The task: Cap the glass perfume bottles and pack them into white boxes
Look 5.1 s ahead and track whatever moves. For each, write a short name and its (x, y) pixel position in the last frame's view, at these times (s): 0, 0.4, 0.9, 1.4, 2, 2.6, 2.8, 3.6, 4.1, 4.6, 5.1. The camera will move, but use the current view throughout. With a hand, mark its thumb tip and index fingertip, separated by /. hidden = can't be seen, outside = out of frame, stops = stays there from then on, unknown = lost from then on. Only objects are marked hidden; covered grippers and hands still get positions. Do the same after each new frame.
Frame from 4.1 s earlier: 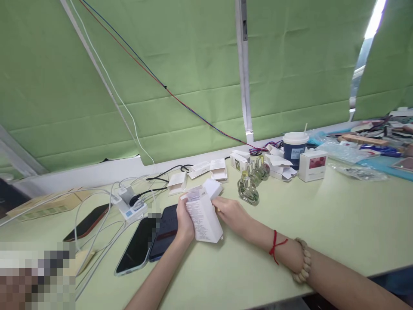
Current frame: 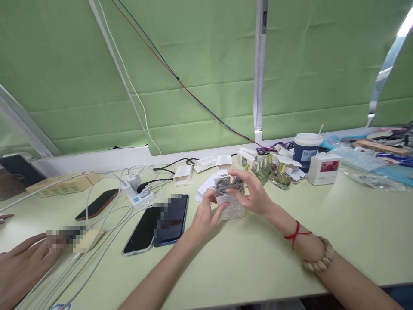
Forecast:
white printed perfume box: (231, 204) (232, 208) (232, 207) (230, 206) (223, 202) (224, 202) (225, 203) (224, 203) (224, 204) (223, 200) (221, 207)
left hand: (224, 204)/(217, 196) (224, 202)/(217, 189) (224, 202)/(218, 189) (223, 201)/(216, 189) (214, 197)/(214, 186) (214, 197)/(220, 188) (216, 198)/(220, 189) (220, 198)/(218, 192) (221, 200)/(216, 190) (221, 200)/(211, 184) (225, 212)/(217, 212)
right hand: (229, 188)/(229, 174) (226, 192)/(227, 177) (231, 186)/(234, 188) (232, 189)/(235, 195) (234, 184)/(230, 184) (230, 189)/(225, 184) (231, 190)/(220, 184) (226, 192)/(224, 189) (228, 192)/(222, 191) (221, 198)/(223, 187) (217, 201)/(225, 194)

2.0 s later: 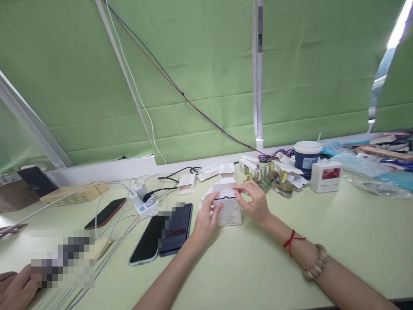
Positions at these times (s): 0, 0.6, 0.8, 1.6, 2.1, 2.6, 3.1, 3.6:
white printed perfume box: (227, 210) (228, 210) (228, 211) (228, 211) (228, 213) (227, 208) (226, 217) (272, 214)
left hand: (219, 205)/(219, 194) (218, 205)/(224, 196) (220, 206)/(224, 197) (224, 206)/(222, 200) (225, 208)/(220, 198) (225, 208)/(215, 192) (230, 220)/(221, 221) (236, 229)/(235, 235)
right hand: (237, 192)/(233, 192) (234, 197)/(229, 192) (234, 198)/(223, 193) (230, 200)/(227, 197) (231, 200)/(226, 199) (225, 206)/(227, 195) (221, 209)/(229, 202) (273, 212)/(264, 196)

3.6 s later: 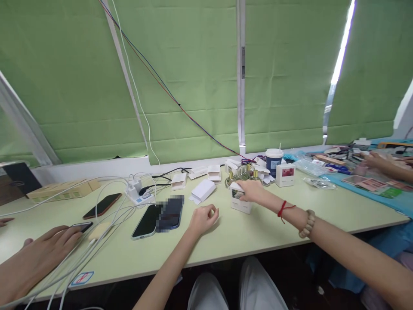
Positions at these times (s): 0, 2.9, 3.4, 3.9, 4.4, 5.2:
white printed perfume box: (241, 198) (289, 177) stops
right hand: (243, 198)/(238, 188) (282, 186)/(300, 182) (282, 187)/(304, 181) (271, 187)/(269, 180) (254, 177)/(256, 173) (231, 189)/(229, 189)

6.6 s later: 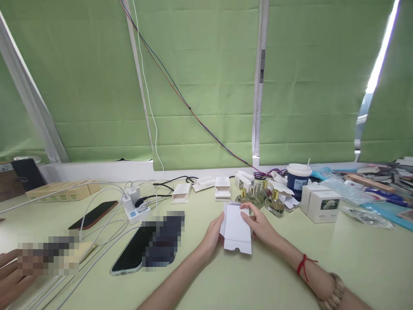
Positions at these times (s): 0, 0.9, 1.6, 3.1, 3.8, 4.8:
plain white cardboard box insert: (237, 229) (240, 230) (237, 237) (240, 238) (241, 238) (245, 245)
left hand: (226, 212)/(234, 219) (236, 222)/(230, 226) (227, 213)/(225, 209) (228, 217)/(227, 212) (231, 219)/(229, 211) (237, 228)/(233, 215)
right hand: (241, 213)/(242, 208) (245, 207)/(241, 207) (240, 215)/(238, 212) (236, 220)/(233, 212) (238, 218)/(236, 211) (241, 211)/(238, 216)

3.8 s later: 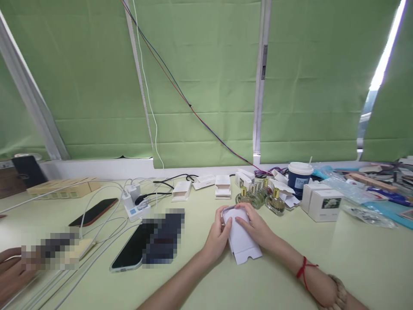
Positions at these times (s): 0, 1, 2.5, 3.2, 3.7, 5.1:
plain white cardboard box insert: (241, 236) (245, 243) (244, 215) (242, 219) (250, 208) (264, 203)
white printed perfume box: (223, 181) (223, 181) (223, 181) (223, 181) (202, 214) hidden
left hand: (231, 217)/(229, 209) (237, 226)/(233, 214) (227, 211)/(238, 217) (231, 204)/(229, 199) (230, 215)/(234, 205) unknown
right hand: (238, 216)/(236, 209) (241, 210)/(238, 214) (237, 231)/(243, 201) (236, 233)/(242, 204) (243, 211)/(251, 199) (268, 200)/(253, 196)

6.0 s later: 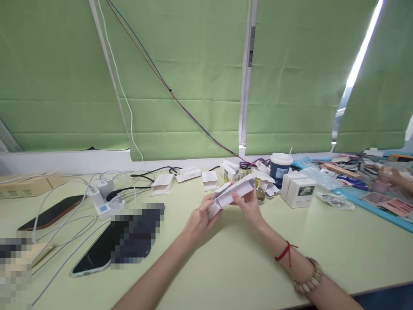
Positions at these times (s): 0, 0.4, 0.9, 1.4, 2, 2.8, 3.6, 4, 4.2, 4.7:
plain white cardboard box insert: (236, 191) (235, 190) (234, 191) (237, 189) (237, 189) (234, 193) (224, 193) hidden hidden hidden
white printed perfume box: (217, 201) (221, 201) (220, 200) (222, 198) (222, 197) (221, 202) (218, 205) (223, 217) stops
left hand: (217, 212)/(216, 200) (218, 214)/(220, 207) (218, 212)/(219, 206) (216, 212)/(222, 206) (218, 211)/(220, 205) (223, 212)/(217, 202) (218, 211)/(211, 196) (214, 204)/(211, 192) (214, 204)/(212, 195) (214, 205)/(216, 200)
right hand: (233, 193)/(240, 182) (230, 195)/(240, 183) (232, 190)/(240, 182) (237, 186)/(239, 182) (238, 186)/(239, 183) (230, 196)/(239, 184) (220, 207)/(230, 187) (223, 206)/(225, 190) (224, 205)/(225, 196) (224, 205)/(225, 197)

